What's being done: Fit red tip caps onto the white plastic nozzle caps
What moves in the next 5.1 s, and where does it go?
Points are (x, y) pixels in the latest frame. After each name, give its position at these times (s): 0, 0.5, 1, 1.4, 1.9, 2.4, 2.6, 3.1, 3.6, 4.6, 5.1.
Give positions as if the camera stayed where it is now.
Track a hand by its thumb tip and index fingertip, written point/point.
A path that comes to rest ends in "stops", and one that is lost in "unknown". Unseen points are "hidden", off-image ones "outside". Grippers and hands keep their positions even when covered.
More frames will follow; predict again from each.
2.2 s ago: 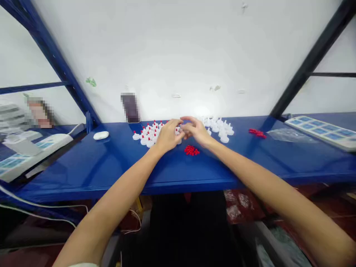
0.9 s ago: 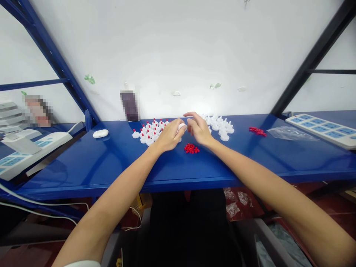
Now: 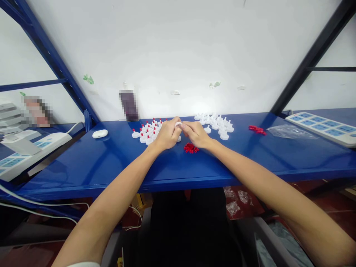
white plastic nozzle cap: (179, 125) (179, 127) (184, 125) (183, 132) stops
white plastic nozzle cap: hidden hidden hidden hidden hidden (203, 131) (197, 131) (184, 124) (178, 124) stops
red tip cap: hidden hidden hidden hidden hidden hidden hidden hidden hidden (190, 141) (185, 130)
left hand: (180, 126)/(180, 130) (181, 128)/(181, 128) (181, 132)/(187, 124) (181, 130)/(184, 128) (183, 133)/(186, 131) (185, 138)/(188, 134) (183, 136)/(183, 136) (187, 125)/(189, 116) (178, 121)/(182, 120) (180, 123)/(182, 120) (181, 125)/(184, 121)
right hand: (180, 125)/(186, 136) (182, 124)/(185, 134) (182, 126)/(185, 127) (181, 133)/(184, 135) (194, 119)/(197, 125) (202, 125)/(206, 126) (197, 128)/(198, 128) (187, 118)/(189, 123) (229, 127)/(198, 134) (192, 142)/(186, 143) (186, 132)/(185, 134)

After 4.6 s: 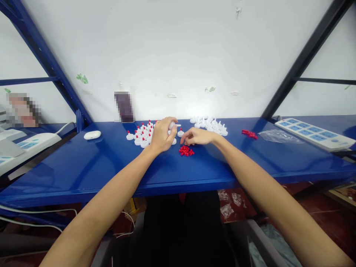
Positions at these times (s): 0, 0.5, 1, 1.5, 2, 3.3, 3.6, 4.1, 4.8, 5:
red tip cap: (185, 144) (181, 133) (180, 122) (181, 121) (179, 122) hidden hidden hidden hidden hidden
left hand: (175, 126)/(178, 123) (176, 127)/(179, 124) (175, 126)/(179, 120) (176, 131)/(182, 122) (178, 131)/(180, 121) (177, 130)/(175, 135) (178, 130)/(175, 135) (175, 127)/(176, 131) (176, 129)/(175, 134) (176, 131)/(174, 135)
right hand: (187, 145)/(182, 145) (182, 135)/(181, 137) (181, 123)/(181, 129) (181, 119)/(182, 126) (181, 122)/(178, 129) (180, 124)/(184, 135) (180, 125)/(184, 135) (176, 132)/(180, 137) stops

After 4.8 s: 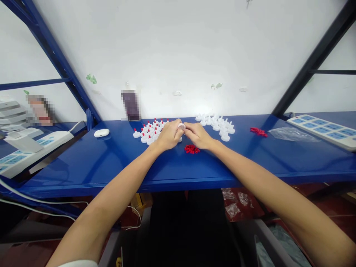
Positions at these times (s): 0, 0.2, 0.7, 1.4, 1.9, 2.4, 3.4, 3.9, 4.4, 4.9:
white plastic nozzle cap: hidden hidden hidden (204, 122) (199, 127) (194, 129) (191, 130) stops
left hand: (182, 126)/(181, 131) (181, 129)/(179, 132) (183, 124)/(181, 127) (183, 139)/(186, 134) (182, 124)/(175, 136) (191, 143)/(191, 146) (198, 144)/(196, 147) stops
right hand: (182, 129)/(186, 136) (182, 129)/(186, 137) (185, 124)/(185, 130) (205, 118)/(204, 118) (202, 123)/(196, 120) (196, 128)/(194, 128) (194, 129)/(191, 129) stops

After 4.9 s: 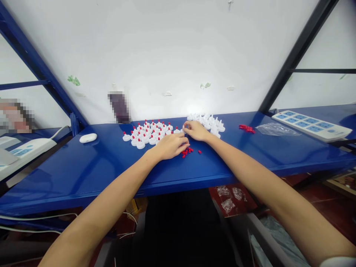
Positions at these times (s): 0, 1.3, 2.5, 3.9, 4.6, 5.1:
white plastic nozzle cap: (183, 131) (183, 125) (175, 125) (182, 127) stops
red tip cap: hidden (178, 129) (172, 121) hidden (176, 129) hidden
left hand: (189, 145)/(186, 146) (180, 131)/(181, 133) (173, 120)/(173, 123) (181, 133)/(180, 124) (182, 131)/(181, 125) (184, 132)/(185, 126)
right hand: (184, 129)/(183, 129) (184, 124)/(182, 126) (174, 124)/(175, 127) (179, 114)/(179, 120) stops

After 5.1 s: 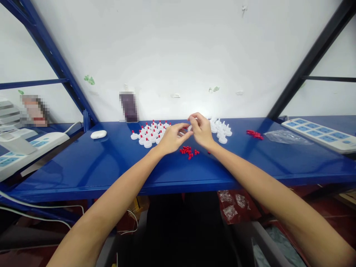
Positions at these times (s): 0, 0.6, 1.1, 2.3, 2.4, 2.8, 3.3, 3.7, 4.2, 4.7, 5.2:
white plastic nozzle cap: (190, 128) (185, 129) (185, 132) (181, 126) (181, 126) (182, 126) (181, 126) (178, 124) stops
red tip cap: hidden hidden hidden hidden hidden hidden (185, 120) (183, 129) (188, 134) (187, 129) (186, 123)
left hand: (192, 133)/(193, 128) (185, 131)/(188, 123) (185, 133)/(189, 133) (179, 129)/(184, 111) (178, 129)/(185, 111) (178, 129)/(183, 117) (178, 128)/(183, 126) (175, 124)/(179, 122) stops
right hand: (190, 117)/(189, 122) (187, 120)/(187, 124) (187, 121)/(185, 125) (184, 122)/(185, 120) (184, 120)/(186, 119) (185, 121)/(185, 119) (186, 120)/(184, 120) (181, 127)/(180, 127) (190, 130)/(187, 130) (189, 124)/(187, 127) (187, 120)/(189, 130)

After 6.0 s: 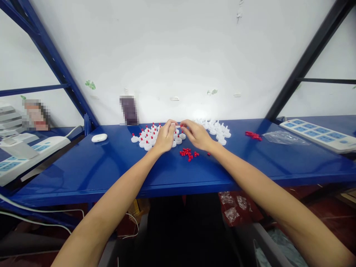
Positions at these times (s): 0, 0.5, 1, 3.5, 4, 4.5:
white plastic nozzle cap: (176, 126) (175, 130) (175, 129) (184, 134) stops
white plastic nozzle cap: hidden hidden hidden (202, 131) (197, 130) (187, 127)
right hand: (182, 128)/(179, 128) (180, 131)/(178, 135) (176, 126)/(182, 134) (200, 128)/(201, 124) (199, 128)/(196, 125) (191, 124)/(189, 120)

